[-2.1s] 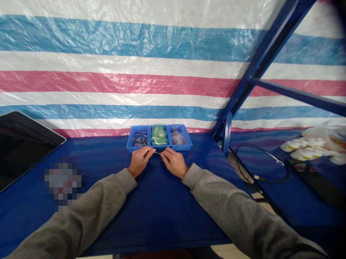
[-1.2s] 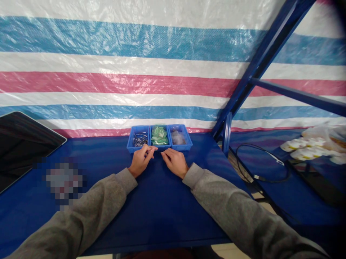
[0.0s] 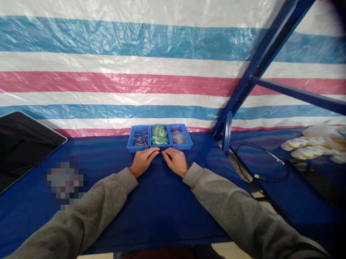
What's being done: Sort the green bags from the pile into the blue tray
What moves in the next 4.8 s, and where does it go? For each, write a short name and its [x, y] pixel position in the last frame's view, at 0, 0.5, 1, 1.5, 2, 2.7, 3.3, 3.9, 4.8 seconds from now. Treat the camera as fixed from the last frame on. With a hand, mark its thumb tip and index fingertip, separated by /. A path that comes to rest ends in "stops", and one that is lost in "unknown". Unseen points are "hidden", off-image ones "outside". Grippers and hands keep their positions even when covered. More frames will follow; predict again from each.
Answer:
small metal screw: [161, 152] [160, 151] [154, 145] [148, 139] hidden hidden hidden hidden hidden
left hand: [157, 154]/[159, 150] [155, 153]/[159, 149] [157, 155]/[159, 154] [144, 144]/[144, 142] [153, 151]/[156, 149] [158, 154]/[159, 154] [158, 154]/[160, 154] [158, 154]/[160, 152] [156, 153]/[159, 151]
right hand: [164, 153]/[163, 158] [164, 155]/[160, 150] [162, 156]/[159, 154] [166, 153]/[161, 152] [166, 154]/[166, 155] [162, 155]/[161, 155] [166, 154]/[160, 151] [163, 155]/[161, 156] [164, 153]/[165, 157]

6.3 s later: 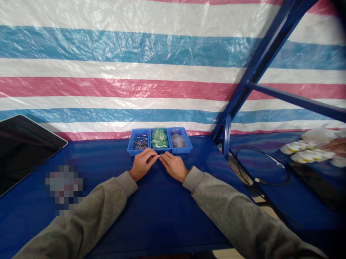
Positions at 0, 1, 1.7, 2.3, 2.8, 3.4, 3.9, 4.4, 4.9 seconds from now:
small metal screw: hidden [160, 158] hidden hidden [160, 156] hidden hidden [159, 155] [154, 150]
left hand: [157, 158]/[158, 157] [159, 159]/[157, 154] [158, 160]/[157, 160] [158, 158]/[159, 156] [157, 157]/[158, 155] [158, 159]/[160, 155] [157, 157]/[157, 157] [156, 156]/[156, 158] [150, 151]/[152, 151]

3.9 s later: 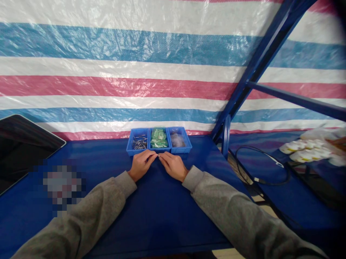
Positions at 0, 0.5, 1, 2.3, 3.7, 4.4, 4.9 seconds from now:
small metal screw: hidden [158, 154] [153, 149] hidden hidden hidden hidden
left hand: [156, 157]/[156, 157] [156, 156]/[155, 157] [149, 150]/[151, 150] [150, 151]/[155, 145] [150, 151]/[155, 145] [161, 147]/[163, 133] [160, 148]/[166, 135]
right hand: [161, 159]/[157, 158] [164, 157]/[160, 157] [165, 156]/[160, 156] [161, 160]/[160, 162] [162, 160]/[160, 161] [178, 145]/[172, 138] [176, 145]/[171, 141]

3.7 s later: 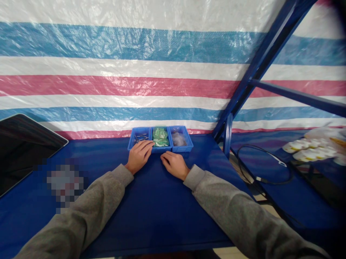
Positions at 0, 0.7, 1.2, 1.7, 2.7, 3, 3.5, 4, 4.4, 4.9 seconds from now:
bunch of green bags: [161, 137] [161, 137] [162, 141] [163, 139] [150, 152] [152, 158] [156, 166] [159, 168] [158, 170] [158, 173]
bunch of clear bags: [180, 139] [180, 139] [177, 140] [176, 143] [172, 149] [168, 158] [168, 169] [172, 167] [172, 167] [170, 173]
left hand: [152, 150]/[156, 144] [162, 146]/[164, 133] [161, 147]/[167, 134] [164, 146]/[167, 138] [156, 157]/[150, 145] [156, 164]/[149, 148] [157, 176]/[154, 156] [159, 179]/[157, 159] [162, 184]/[158, 159] [165, 191]/[162, 162]
right hand: [163, 159]/[161, 160] [179, 144]/[173, 137] [177, 144]/[172, 140] unknown

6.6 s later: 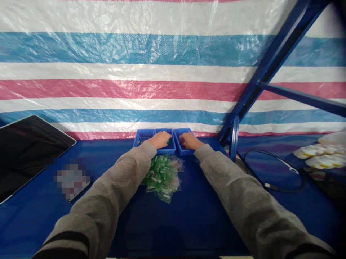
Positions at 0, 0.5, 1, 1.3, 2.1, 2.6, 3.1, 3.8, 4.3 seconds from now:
blue tray of screws: [144, 140] [144, 140] [144, 140] [144, 140] [144, 140] [144, 140] [144, 140] [143, 143] [162, 148]
bunch of clear bags: [175, 175] [175, 175] [175, 175] [175, 175] [175, 175] [174, 179] stops
small bunch of green bags: [168, 142] [167, 144] [162, 151] [157, 158] hidden hidden hidden hidden hidden
small clear bag: [183, 142] [184, 139] [183, 147] [183, 149] [179, 155] hidden hidden hidden hidden
right hand: [184, 145]/[181, 144] [182, 132]/[181, 132] [181, 138]/[179, 138] [181, 140]/[180, 139] [181, 146]/[177, 145] [174, 192]/[170, 163] [177, 174]/[175, 158] [182, 149]/[179, 146] [174, 148]/[175, 138]

